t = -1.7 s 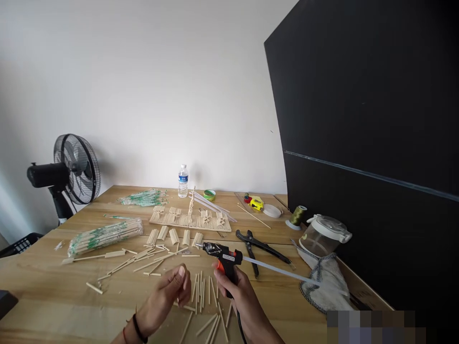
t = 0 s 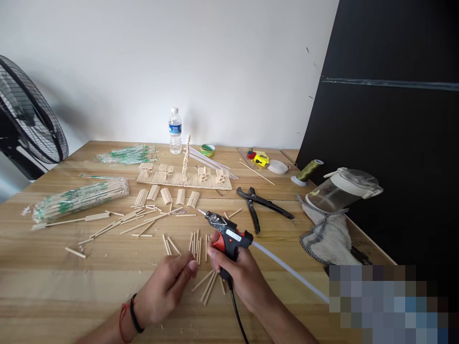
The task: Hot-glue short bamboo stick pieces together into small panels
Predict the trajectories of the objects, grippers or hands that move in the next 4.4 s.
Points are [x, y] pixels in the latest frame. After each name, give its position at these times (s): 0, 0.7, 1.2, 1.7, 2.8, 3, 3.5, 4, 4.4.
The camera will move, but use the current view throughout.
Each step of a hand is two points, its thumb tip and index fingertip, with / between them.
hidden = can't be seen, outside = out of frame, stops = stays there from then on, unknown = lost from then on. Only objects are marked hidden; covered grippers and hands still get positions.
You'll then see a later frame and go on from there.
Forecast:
black and orange hot glue gun: [229, 234] [259, 215] [248, 219] [244, 221] [228, 236] [223, 242] [223, 244] [230, 233] [227, 234]
short bamboo stick: hidden hidden hidden hidden [199, 258] [197, 263] [198, 264] [200, 264] [202, 268]
left hand: [198, 263]/[187, 284] [152, 221]/[154, 224] [143, 218]/[146, 219] [137, 216]/[138, 218] [194, 259]/[193, 267] [199, 265]/[199, 272] [198, 268]/[203, 275] [195, 277]/[208, 261] [197, 284]/[203, 278]
right hand: [210, 245]/[211, 241] [237, 220]/[243, 220] [233, 222]/[236, 226] [230, 223]/[233, 228] [209, 251]/[217, 252] [204, 256]/[212, 258] [203, 255]/[209, 261] [211, 247]/[218, 247] [209, 251]/[214, 248]

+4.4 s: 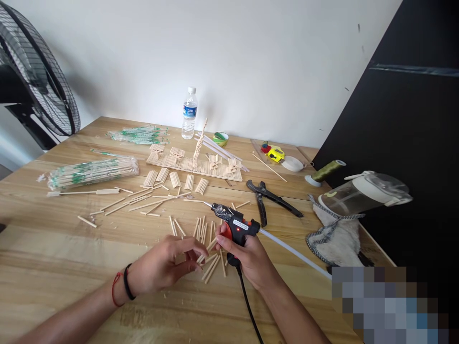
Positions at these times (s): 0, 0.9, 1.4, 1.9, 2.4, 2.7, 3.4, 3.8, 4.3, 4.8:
black and orange hot glue gun: [236, 222] [228, 228] [200, 231] [191, 231] [194, 237] [197, 237] [197, 236] [197, 236] [204, 247] [201, 258]
short bamboo stick: [207, 250] [204, 262] [155, 248] [156, 250] [155, 250] [156, 250] [155, 250] [155, 250] [153, 232] [155, 232]
left hand: [201, 264]/[208, 259] [201, 287]/[211, 248] [150, 267]/[162, 237] [147, 268]/[164, 238] [147, 265]/[164, 238] [145, 265]/[163, 237] [142, 262]/[164, 236] [144, 260]/[162, 239] [144, 249]/[158, 219] [145, 252]/[161, 220]
right hand: [217, 235]/[221, 233] [210, 246]/[213, 245] [182, 245]/[190, 247] [175, 238]/[182, 244] [184, 238]/[187, 249] [185, 238]/[189, 248] [184, 238]/[191, 253] [184, 238]/[189, 252] [194, 246]/[194, 265] [193, 261]/[188, 252]

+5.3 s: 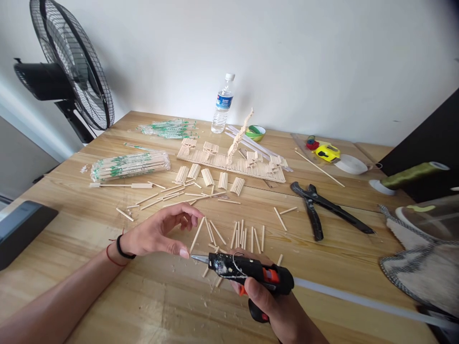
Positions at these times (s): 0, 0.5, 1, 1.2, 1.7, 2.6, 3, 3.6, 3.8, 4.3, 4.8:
black and orange hot glue gun: [251, 272] [249, 271] [249, 272] [249, 271] [249, 269] [251, 263] [252, 260] [254, 257] [254, 255] [256, 253] [258, 250]
left hand: [189, 258]/[202, 220] [188, 262]/[203, 221] [189, 262]/[204, 221] [189, 261]/[203, 221] [189, 264]/[204, 223] [188, 266]/[204, 226] [188, 267]/[206, 226] [188, 269]/[207, 226] stops
right hand: [244, 276]/[229, 272] [243, 277]/[232, 281] [243, 275]/[233, 285] [242, 275]/[236, 291] [243, 273]/[232, 276] [245, 263]/[239, 278] [247, 259]/[244, 280] [248, 254]/[244, 274] [249, 253]/[247, 276] [250, 250]/[248, 271] [252, 247]/[253, 272]

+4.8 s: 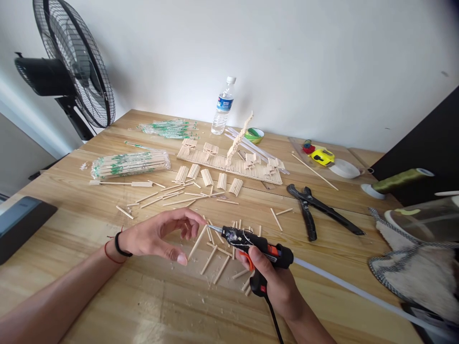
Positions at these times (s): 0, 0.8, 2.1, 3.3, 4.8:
black and orange hot glue gun: [257, 247] [281, 217] stops
short bamboo stick: [196, 243] [199, 233] [204, 237] [212, 252] [211, 253]
short bamboo stick: hidden hidden [214, 239] [215, 252] [214, 254]
left hand: [187, 268]/[205, 227] [193, 252]/[200, 224] [198, 257]/[207, 222] [205, 272]/[217, 232] [201, 271]/[215, 233]
right hand: [250, 245]/[249, 270] [279, 225]/[287, 221] [209, 261]/[224, 232] [208, 277]/[224, 233] [211, 280]/[223, 238]

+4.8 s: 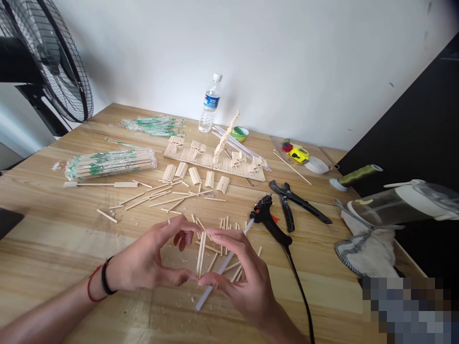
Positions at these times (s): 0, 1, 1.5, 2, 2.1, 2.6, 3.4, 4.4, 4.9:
black and orange hot glue gun: [263, 211] [263, 211] [263, 211] [263, 211] [263, 211] [263, 211] [263, 209] [277, 209] [255, 258]
short bamboo stick: [199, 253] [200, 253] [201, 256] [201, 257] [201, 257] [201, 257] [189, 232] [182, 220] [187, 224]
short bamboo stick: [203, 254] [204, 254] [203, 257] [204, 258] [204, 258] [204, 258] [191, 232] [185, 221] [190, 225]
left hand: [190, 272]/[204, 233] [195, 276]/[205, 231] [198, 279]/[205, 235] [198, 279]/[206, 237] [198, 279]/[206, 237] [198, 280]/[205, 237] [186, 248]/[187, 218] [181, 233]/[184, 212] [187, 240]/[189, 214]
right hand: [200, 281]/[211, 238] [201, 276]/[210, 241] [200, 277]/[210, 246] [199, 277]/[211, 251] [199, 276]/[211, 251] [199, 278]/[211, 251] [268, 212]/[269, 208] [265, 211]/[258, 213] [243, 260]/[236, 265]

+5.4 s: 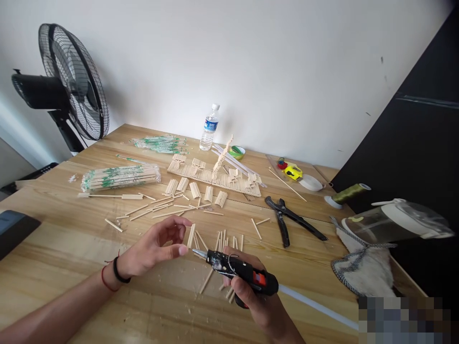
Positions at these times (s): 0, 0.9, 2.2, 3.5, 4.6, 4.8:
black and orange hot glue gun: [241, 269] [240, 271] [240, 270] [240, 266] [241, 258] [241, 257]
short bamboo stick: [190, 236] [191, 239] [191, 239] [191, 245] [192, 248] [193, 249]
short bamboo stick: [192, 237] [193, 240] [193, 240] [193, 246] [194, 249] [195, 250]
left hand: [189, 249]/[192, 227] [189, 254]/[193, 229] [189, 254]/[193, 229] [188, 259]/[196, 233] [187, 265]/[196, 235] [187, 267]/[196, 235]
right hand: [232, 281]/[224, 257] [222, 278]/[225, 252] [222, 278]/[225, 253] [221, 271]/[223, 254] [221, 259]/[219, 263] [221, 257]/[220, 263]

